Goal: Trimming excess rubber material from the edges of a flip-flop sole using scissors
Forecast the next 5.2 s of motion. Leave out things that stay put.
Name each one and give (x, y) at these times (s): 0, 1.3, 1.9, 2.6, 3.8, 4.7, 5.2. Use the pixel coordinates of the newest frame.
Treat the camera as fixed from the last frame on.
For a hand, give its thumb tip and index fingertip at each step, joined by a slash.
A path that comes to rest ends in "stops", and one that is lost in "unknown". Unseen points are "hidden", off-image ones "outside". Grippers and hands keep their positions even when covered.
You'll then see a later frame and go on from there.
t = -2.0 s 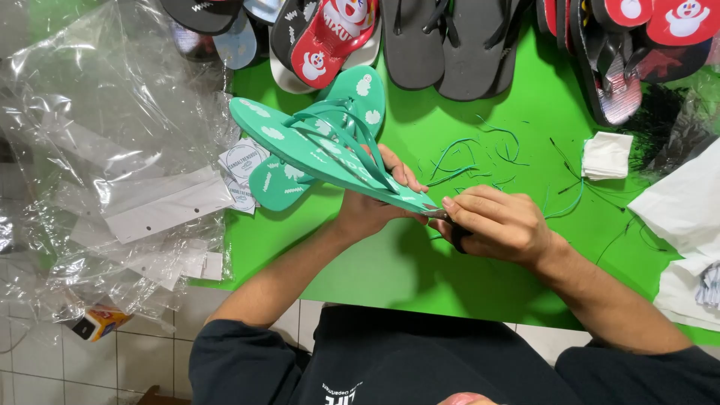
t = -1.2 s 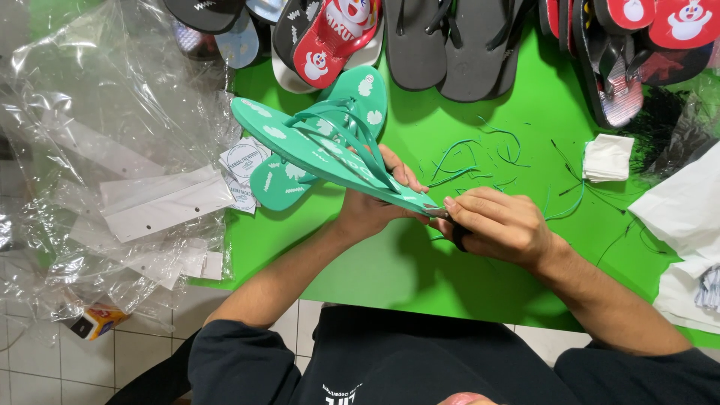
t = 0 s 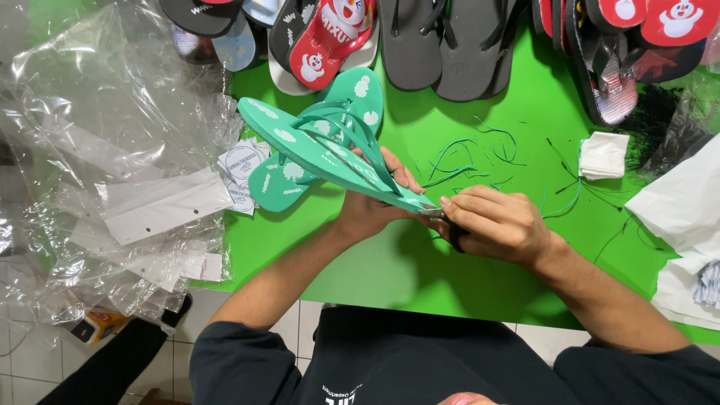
left hand: (427, 211)/(403, 183) (425, 213)/(401, 179) (423, 211)/(394, 172) (425, 212)/(389, 172) stops

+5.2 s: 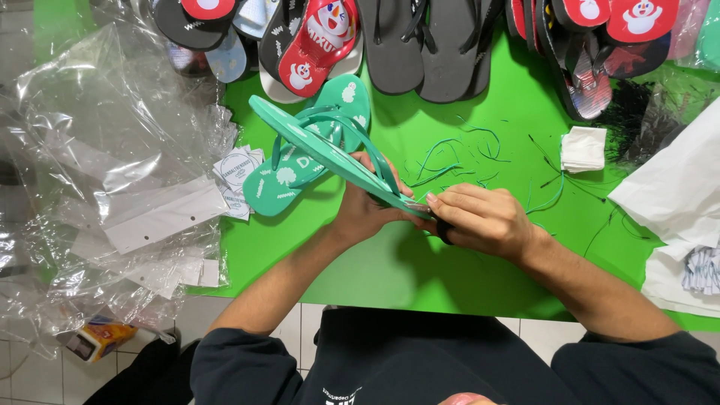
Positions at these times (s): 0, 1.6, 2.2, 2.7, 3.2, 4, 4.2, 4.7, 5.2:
green flip-flop with white print: (333, 156) (365, 141) (358, 140) (371, 140) (379, 142) (408, 107) (403, 104) (397, 116) (366, 144)
black-handled scissors: (435, 217) (448, 202) (444, 201) (446, 201) (451, 198) (489, 166) (490, 164) (479, 190) (446, 225)
right hand: (430, 216)/(433, 211) (429, 216)/(442, 193) (425, 207)/(435, 190) (428, 204)/(439, 189) (433, 212)/(443, 190) (463, 171)/(474, 147) (462, 169)/(475, 146) (450, 191)/(463, 169) (433, 217)/(435, 213)

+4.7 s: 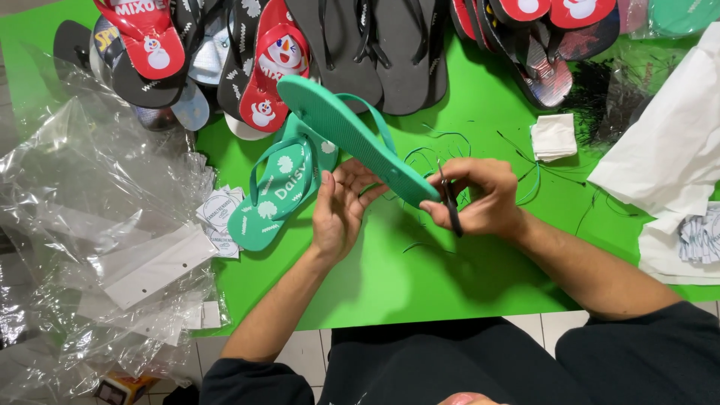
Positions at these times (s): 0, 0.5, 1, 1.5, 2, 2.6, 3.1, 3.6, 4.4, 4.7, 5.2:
green flip-flop with white print: (357, 141) (329, 174) (324, 177) (320, 180) (287, 192) (291, 190) (293, 193) (299, 190) stops
black-handled scissors: (449, 200) (420, 242) (420, 238) (418, 243) (408, 216) stops
left hand: (323, 174)/(363, 165) (351, 206)/(355, 150) (350, 203)/(350, 152) (348, 214)/(347, 167) (340, 212)/(312, 171) (347, 209)/(316, 173) (353, 212)/(318, 172) (362, 208)/(324, 174) stops
right hand: (422, 205)/(430, 182) (406, 236)/(407, 232) (407, 237)/(410, 228) (410, 236)/(412, 234) (411, 214)/(411, 211) (412, 215)/(409, 211) (407, 217)/(407, 212) (408, 215)/(406, 210) (405, 219)/(406, 213) stops

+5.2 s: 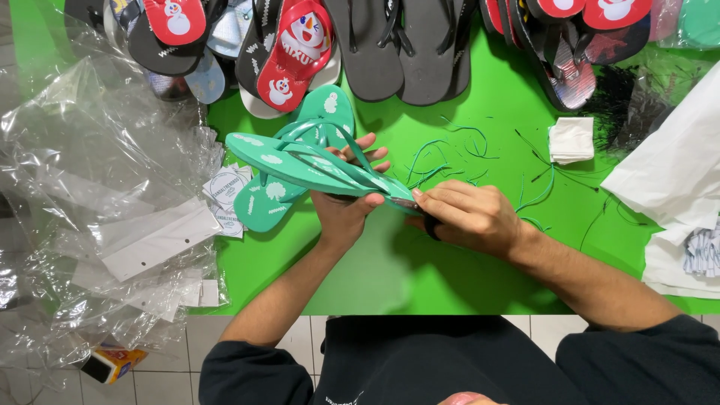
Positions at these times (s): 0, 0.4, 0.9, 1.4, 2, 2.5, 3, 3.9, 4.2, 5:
green flip-flop with white print: (319, 169) (323, 170) (320, 174) (324, 177) (327, 183) (317, 174) (326, 167) (324, 173) (312, 181) (308, 182)
black-handled scissors: (420, 209) (420, 213) (419, 220) (421, 227) (427, 229) (414, 224) (397, 224) (429, 189) (424, 195) (409, 195)
left hand: (384, 198)/(346, 158) (387, 199)/(350, 155) (389, 203)/(352, 152) (390, 205)/(356, 154) (392, 214)/(358, 173) (379, 203)/(351, 167) (366, 195)/(356, 158) (376, 196)/(355, 159) (368, 206)/(345, 154) (377, 197)/(339, 157)
right hand: (421, 212)/(418, 205) (415, 217)/(414, 204) (411, 224)/(415, 213) (408, 231)/(417, 219) (413, 239)/(425, 222) (400, 232)/(412, 215) (393, 230)/(398, 208) (414, 198)/(420, 181) (415, 195)/(418, 188) (412, 193)/(406, 191)

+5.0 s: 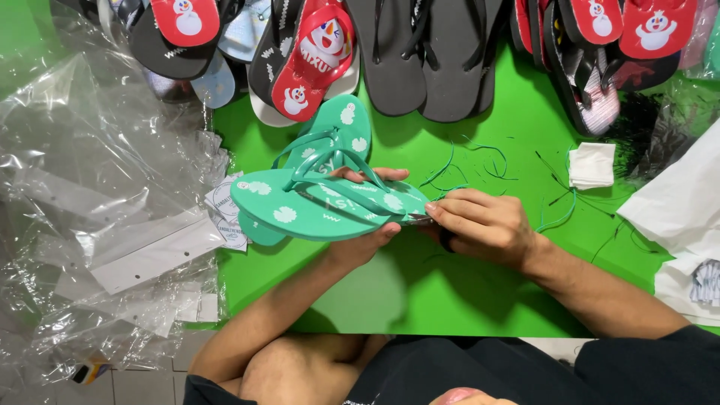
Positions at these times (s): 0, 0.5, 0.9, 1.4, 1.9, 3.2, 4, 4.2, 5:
green flip-flop with white print: (328, 206) (339, 182) (359, 154) (346, 151) (344, 146) (348, 146) (338, 152) stops
black-handled scissors: (435, 224) (445, 221) (456, 215) (457, 202) (450, 196) (443, 202) stops
left hand: (402, 225)/(362, 180) (415, 210)/(392, 162) (426, 191)/(403, 146) (407, 180)/(386, 124) (404, 179)/(385, 119) (406, 188)/(389, 142) (403, 187)/(387, 144) (405, 189)/(396, 144) (404, 189)/(411, 151)
right hand: (439, 222)/(432, 219) (440, 218)/(439, 212) (435, 214)/(449, 204) (439, 201)/(450, 189) (443, 192)/(444, 187) (432, 201)/(434, 188) (431, 195)/(433, 185) (433, 196)/(436, 185) (436, 195)/(436, 193)

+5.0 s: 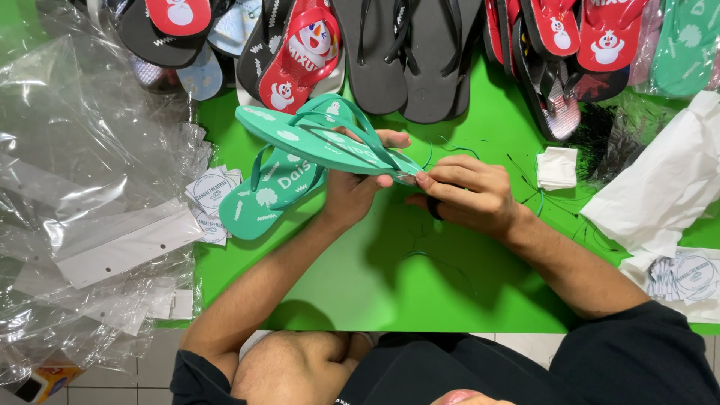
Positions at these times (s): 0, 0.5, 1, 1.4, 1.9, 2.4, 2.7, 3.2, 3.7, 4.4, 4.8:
left hand: (387, 178)/(393, 144) (383, 179)/(394, 145) (389, 180)/(396, 143) (388, 182)/(394, 144) (388, 184)/(371, 143) (388, 184)/(381, 138) (390, 186)/(373, 142) (390, 186)/(374, 149) (392, 189)/(375, 150) (392, 194)/(381, 154) (392, 188)/(374, 145)
right hand: (417, 186)/(417, 182) (418, 187)/(415, 185) (413, 190)/(415, 184) (413, 190)/(414, 185) (408, 193)/(411, 185) (408, 195)/(411, 186) (406, 195)/(410, 188) (409, 197)/(412, 186) (406, 199)/(409, 190) (400, 202)/(408, 193) (404, 195)/(411, 190)

